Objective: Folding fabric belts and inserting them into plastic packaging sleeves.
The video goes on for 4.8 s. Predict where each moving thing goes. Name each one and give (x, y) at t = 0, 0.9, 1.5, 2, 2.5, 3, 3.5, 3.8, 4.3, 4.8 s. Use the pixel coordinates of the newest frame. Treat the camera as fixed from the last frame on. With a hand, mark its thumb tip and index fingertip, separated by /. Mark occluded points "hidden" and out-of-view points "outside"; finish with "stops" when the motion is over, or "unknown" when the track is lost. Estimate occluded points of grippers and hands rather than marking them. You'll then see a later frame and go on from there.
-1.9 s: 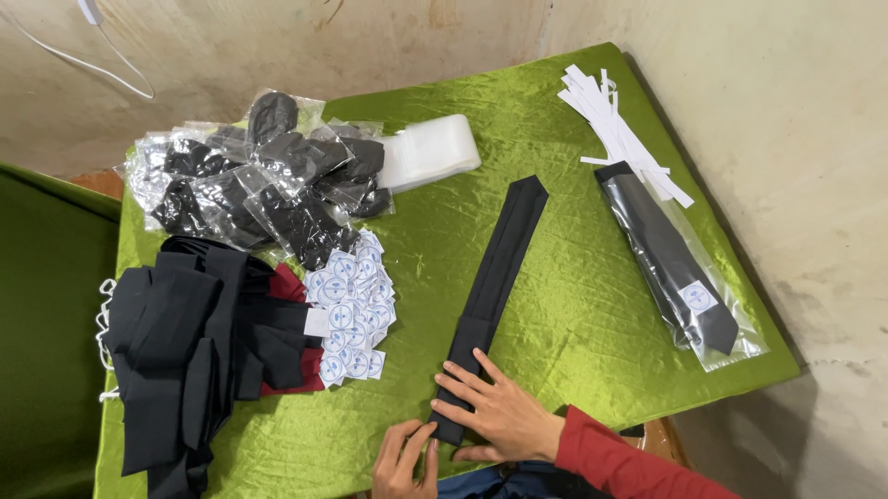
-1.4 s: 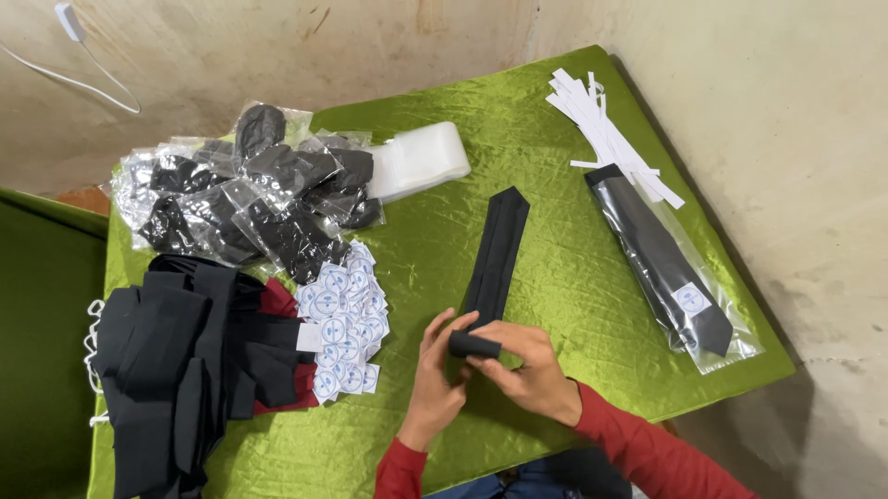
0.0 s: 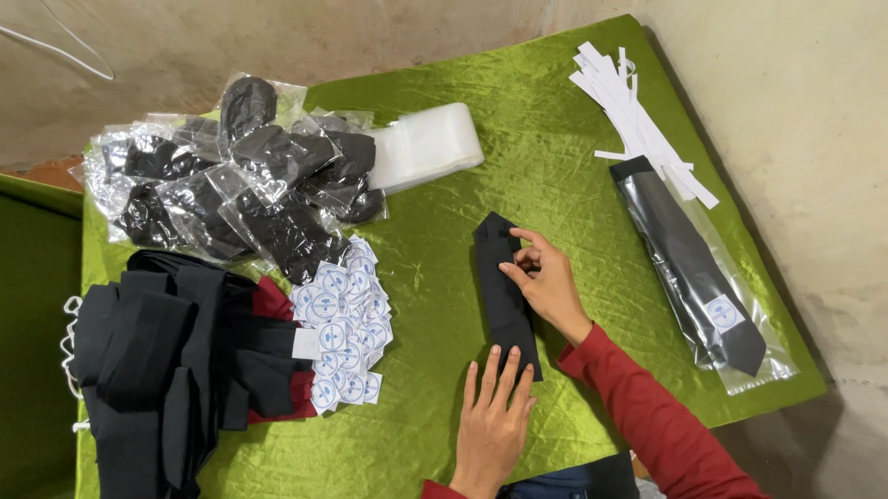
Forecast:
black fabric necktie: (505, 295) (507, 296) (507, 297) (505, 299) (490, 306) (486, 326) stops
left hand: (533, 401)/(533, 365) (515, 403)/(535, 368) (550, 421)/(532, 374) (524, 367)/(482, 340) (509, 389)/(516, 375) (513, 436)/(520, 420) (509, 421)/(507, 382) (510, 427)/(509, 392) (516, 437)/(510, 398) (519, 436)/(511, 399)
right hand: (503, 264)/(508, 232) (514, 266)/(511, 255) (489, 322)/(482, 278) (502, 318)/(492, 284) (503, 316)/(509, 276) (511, 328)/(507, 307) (488, 377)/(465, 343) (479, 342)/(462, 301) (484, 276)/(476, 236) (482, 376)/(458, 337)

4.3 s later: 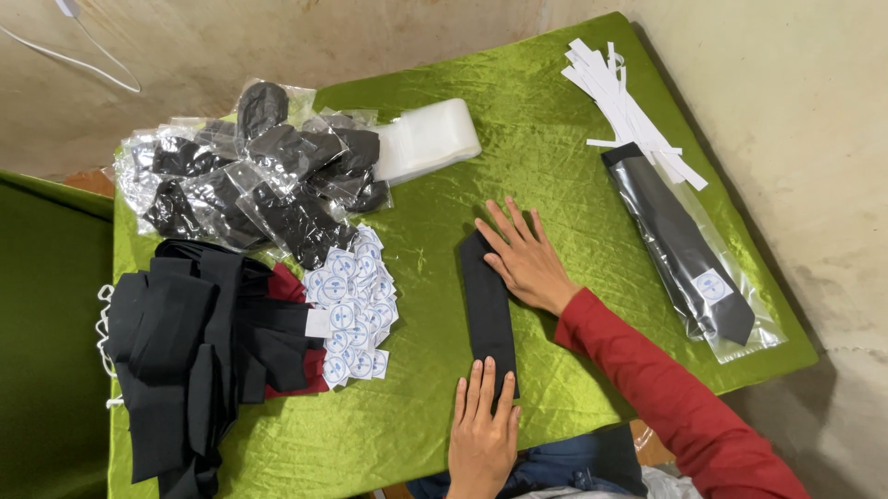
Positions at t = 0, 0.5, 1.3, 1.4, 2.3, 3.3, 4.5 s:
left hand: (519, 408)/(512, 372) (522, 408)/(514, 373) (520, 410)/(520, 377) (520, 411)/(522, 376) (521, 410)/(525, 380) (523, 410)/(523, 378) (360, 318)/(323, 303)
right hand: (485, 257)/(477, 219) (485, 350)/(462, 314) (487, 366)/(463, 329) (485, 345)/(462, 308) (472, 301)/(458, 259) (503, 333)/(485, 296) (514, 306)/(507, 271)

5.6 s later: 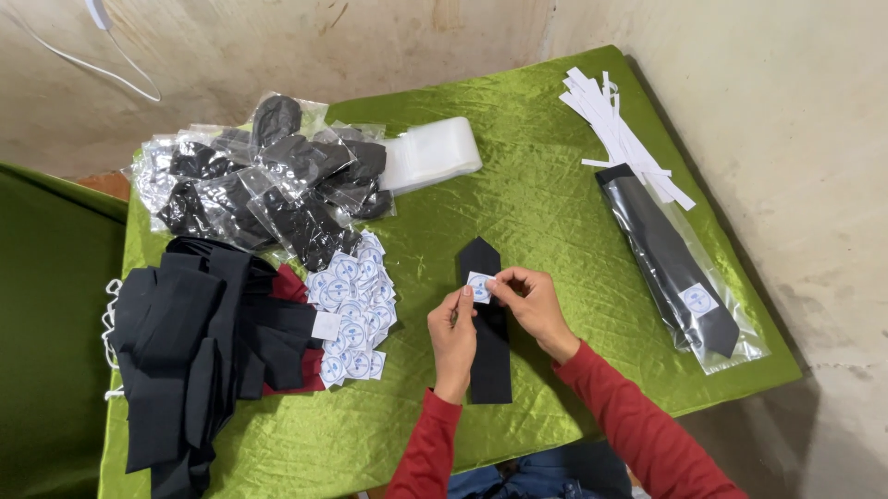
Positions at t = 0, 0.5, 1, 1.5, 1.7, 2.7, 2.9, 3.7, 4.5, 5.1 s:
clear plastic sleeve: hidden hidden hidden (428, 150) (434, 150) (528, 107) (523, 130) (459, 180) (473, 182) (474, 181)
left hand: (467, 283)/(478, 284) (488, 318)/(480, 290) (492, 320)/(489, 296) (493, 320)/(491, 298) (493, 320)/(489, 297) (483, 316)/(474, 288) (462, 305)/(452, 282) (425, 288)/(425, 233) (454, 244)/(441, 224) (451, 246)/(454, 238)
right hand: (487, 283)/(488, 287) (488, 275)/(495, 278) (482, 175)/(480, 159) (471, 158)/(472, 160) (484, 152)/(482, 155) (568, 107)/(576, 114) (544, 98)/(548, 112) (484, 191)/(485, 180) (482, 250)/(483, 249) (479, 251)/(481, 244)

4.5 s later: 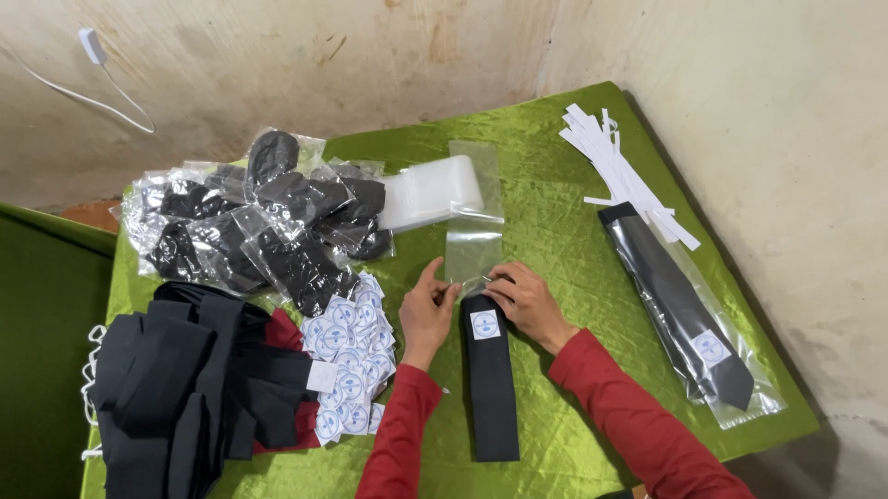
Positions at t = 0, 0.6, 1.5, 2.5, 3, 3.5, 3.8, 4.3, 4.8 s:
left hand: (456, 283)/(441, 262) (453, 286)/(456, 277) (457, 281)/(458, 277) (457, 282)/(457, 280) (453, 281)/(454, 284) stops
right hand: (485, 289)/(485, 288) (482, 293)/(485, 285) (489, 286)/(487, 280) (488, 279)/(494, 281) (494, 323)/(517, 324) (476, 340)/(493, 332) (480, 347)/(498, 337) (482, 335)/(495, 313) (486, 337)/(496, 302)

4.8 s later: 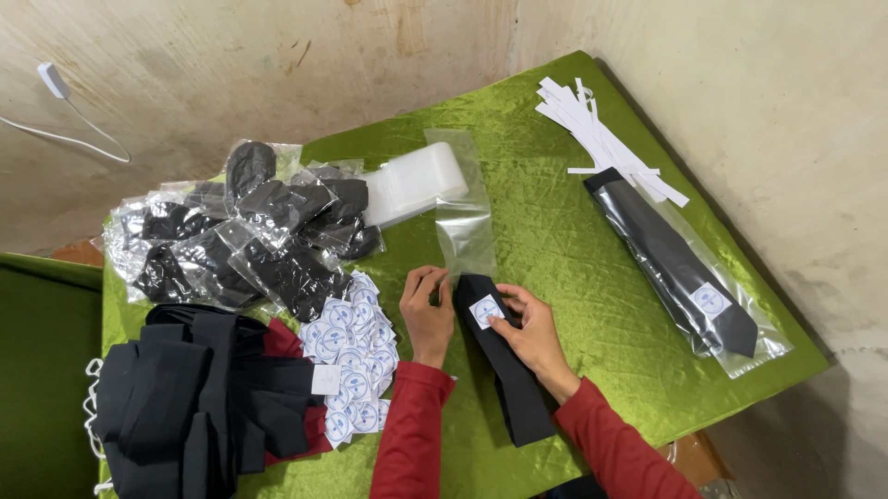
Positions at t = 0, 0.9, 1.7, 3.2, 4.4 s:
black fabric necktie: (505, 358) (505, 340) (505, 343) (510, 350) (501, 346)
clear plastic sleeve: (462, 207) (452, 215) (440, 215) (457, 221) (455, 222)
left hand: (444, 278)/(447, 274) (456, 294)/(459, 290) (446, 296)/(436, 266) (451, 302)/(423, 264) (457, 312)/(432, 265)
right hand: (487, 321)/(493, 284) (492, 305)/(502, 281) (486, 313)/(497, 286) (489, 313)/(489, 286) (490, 307)/(511, 275)

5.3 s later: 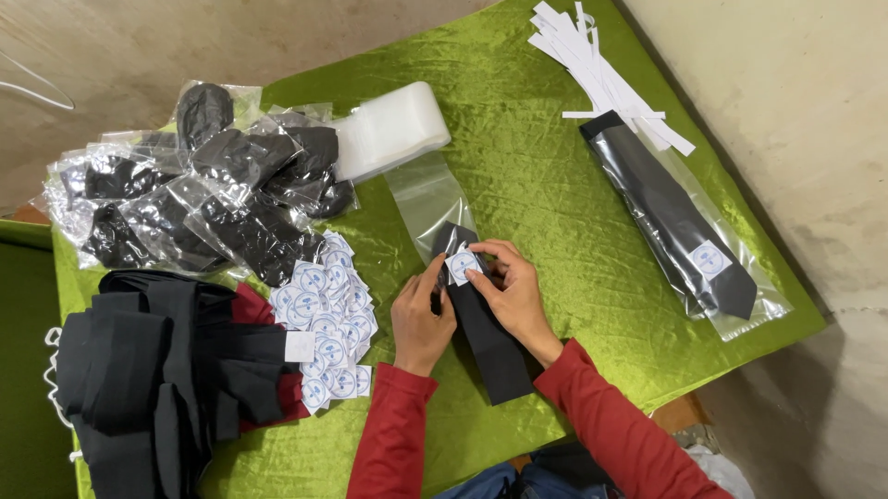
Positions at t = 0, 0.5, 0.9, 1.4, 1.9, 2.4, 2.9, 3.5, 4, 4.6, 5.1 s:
white label with blue logo: (463, 266) (468, 295) (470, 300) (467, 293) (470, 296) (467, 291) (462, 282) stops
left hand: (440, 288)/(443, 254) (434, 279)/(440, 265) (433, 279)/(441, 263) (434, 282)/(443, 269) (445, 280)/(449, 275) (446, 280)/(451, 277) (446, 282)/(450, 280) (439, 282)/(446, 276) (438, 286)/(447, 279) (440, 286)/(448, 281) (444, 299)/(455, 293)
right hand: (466, 271)/(469, 247) (461, 300)/(468, 288) (450, 319)/(461, 278) (470, 295)/(472, 280) (478, 309)/(476, 294) (469, 328)/(472, 305) (482, 391)/(485, 335) (452, 353)/(455, 303) (463, 337)/(462, 303) (457, 332)/(459, 301) (480, 403)/(480, 365)

